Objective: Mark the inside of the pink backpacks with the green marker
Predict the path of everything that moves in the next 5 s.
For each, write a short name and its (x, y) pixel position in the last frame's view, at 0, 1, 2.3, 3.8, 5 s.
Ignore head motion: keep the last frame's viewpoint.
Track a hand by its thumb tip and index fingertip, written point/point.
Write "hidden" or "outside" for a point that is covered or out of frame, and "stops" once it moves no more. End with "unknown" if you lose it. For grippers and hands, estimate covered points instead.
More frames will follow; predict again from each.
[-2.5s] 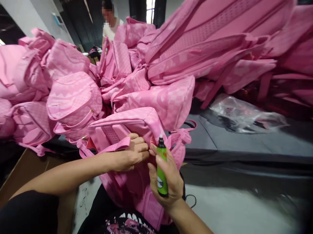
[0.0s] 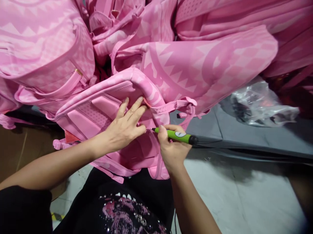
pink backpack: (120, 125) (117, 121) hidden (147, 163) (147, 161)
green marker: (175, 135) (174, 130) hidden (145, 173) (157, 149)
left hand: (141, 128)/(140, 128) (141, 127)/(142, 128) (224, 202)/(197, 176) (131, 130)/(144, 102) (140, 128)/(156, 110)

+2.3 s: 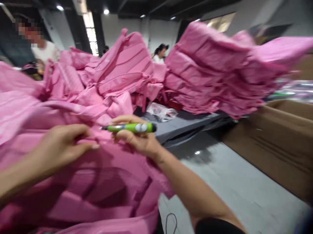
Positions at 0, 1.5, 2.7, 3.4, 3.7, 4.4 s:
pink backpack: (86, 172) (103, 169) (107, 171) (103, 169) (108, 170) (98, 164)
green marker: (131, 128) (101, 174) (109, 158) (107, 170) (111, 149) (99, 159)
left hand: (100, 146)/(99, 146) (92, 157)/(94, 135) (100, 153)/(103, 136) (98, 155)/(98, 134) (99, 154)/(98, 134) (80, 167)/(83, 164)
right hand: (115, 137)/(111, 128) (96, 174)/(91, 173) (106, 159)/(102, 152) (105, 167)/(100, 168) (104, 152)/(106, 141) (101, 154)/(93, 155)

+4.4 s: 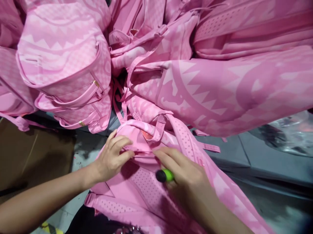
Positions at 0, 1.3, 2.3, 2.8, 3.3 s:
pink backpack: (159, 179) (150, 173) (141, 177) (140, 176) (158, 188)
green marker: (165, 175) (145, 165) (126, 142) (147, 161) (148, 192)
left hand: (127, 153)/(132, 155) (123, 153)/(123, 151) (117, 150)/(114, 133) (125, 137)/(127, 123) (145, 151)/(170, 130)
right hand: (170, 166)/(155, 158) (146, 160)/(134, 154) (115, 143)/(119, 144) (155, 159)/(147, 156) (158, 180)/(143, 166)

